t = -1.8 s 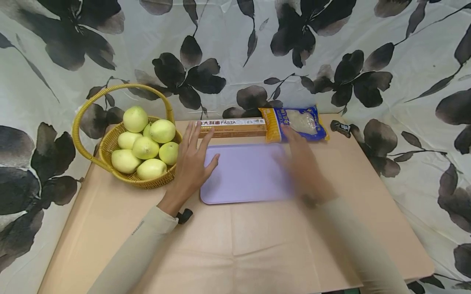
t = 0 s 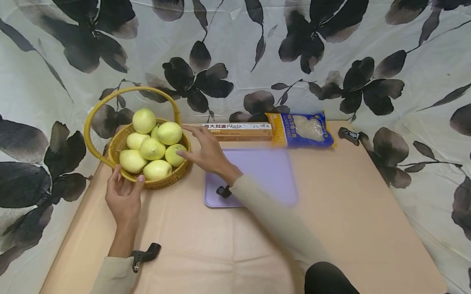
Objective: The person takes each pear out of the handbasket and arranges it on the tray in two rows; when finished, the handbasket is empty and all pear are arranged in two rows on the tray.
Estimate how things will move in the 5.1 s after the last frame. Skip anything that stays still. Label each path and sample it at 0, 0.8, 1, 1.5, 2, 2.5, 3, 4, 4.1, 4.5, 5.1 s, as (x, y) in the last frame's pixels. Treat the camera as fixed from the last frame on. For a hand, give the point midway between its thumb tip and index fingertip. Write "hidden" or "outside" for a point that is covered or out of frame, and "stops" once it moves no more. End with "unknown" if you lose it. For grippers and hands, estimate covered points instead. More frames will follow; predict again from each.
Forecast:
pale green pear: (170, 133) (168, 133) (168, 133) (173, 135) (206, 144) (213, 154) stops
right hand: (176, 138) (161, 131) (161, 132) (167, 134) (202, 144) (208, 155) (209, 152) (217, 152) (218, 151) (218, 152) (213, 148)

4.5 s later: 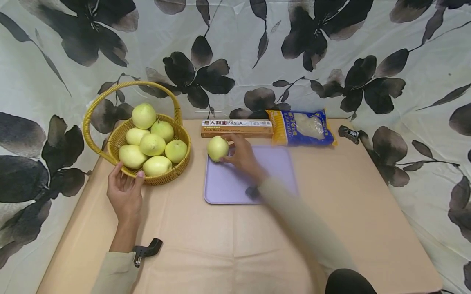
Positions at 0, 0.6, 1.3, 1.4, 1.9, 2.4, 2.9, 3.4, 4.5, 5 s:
pale green pear: (176, 151) (176, 151) (174, 151) (174, 151) (174, 147) (188, 137) (228, 132) (239, 145) stops
right hand: (219, 149) (214, 145) (168, 148) (169, 149) (169, 145) (185, 135) (226, 131) (238, 142) (240, 149) (235, 140)

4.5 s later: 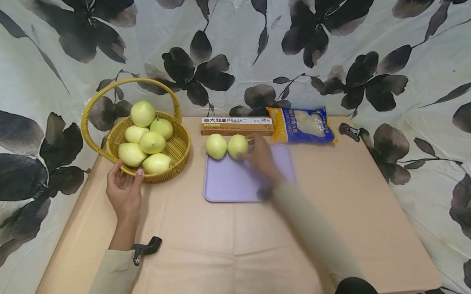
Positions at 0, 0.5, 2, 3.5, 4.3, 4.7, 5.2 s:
pale green pear: (152, 142) (152, 142) (151, 142) (216, 133) (260, 144) (259, 147) (259, 149)
right hand: (240, 146) (235, 137) (143, 138) (215, 133) (260, 141) (258, 146) (262, 148)

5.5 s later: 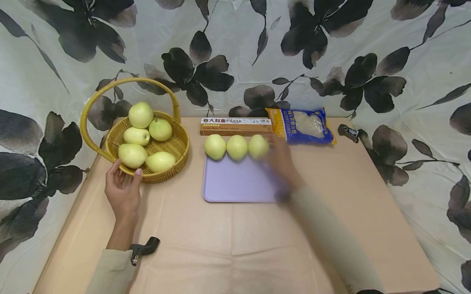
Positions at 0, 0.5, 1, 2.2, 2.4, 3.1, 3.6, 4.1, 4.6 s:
pale green pear: (160, 162) (160, 162) (160, 162) (156, 161) (156, 161) (175, 141) (224, 134) (269, 132) (280, 145)
right hand: (259, 147) (259, 143) (208, 137) (148, 160) (148, 159) (170, 136) (221, 128) (269, 127) (281, 138)

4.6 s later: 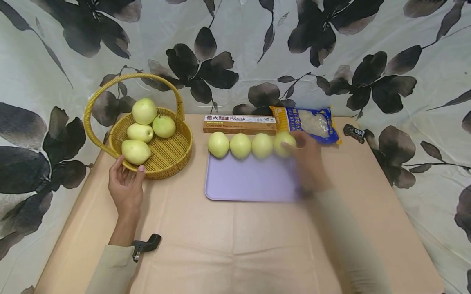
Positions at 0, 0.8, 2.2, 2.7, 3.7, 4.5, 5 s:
pale green pear: (136, 151) (136, 151) (136, 151) (135, 150) (143, 145) (197, 149) (213, 165)
right hand: (286, 138) (281, 131) (145, 139) (130, 145) (137, 141) (195, 146) (211, 161)

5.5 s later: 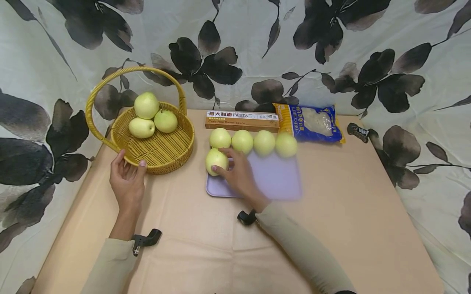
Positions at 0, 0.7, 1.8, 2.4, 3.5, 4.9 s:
green pear: (166, 121) (166, 121) (163, 120) (160, 128) (164, 142) (242, 163)
right hand: (214, 159) (186, 141) (156, 118) (154, 124) (157, 139) (239, 160)

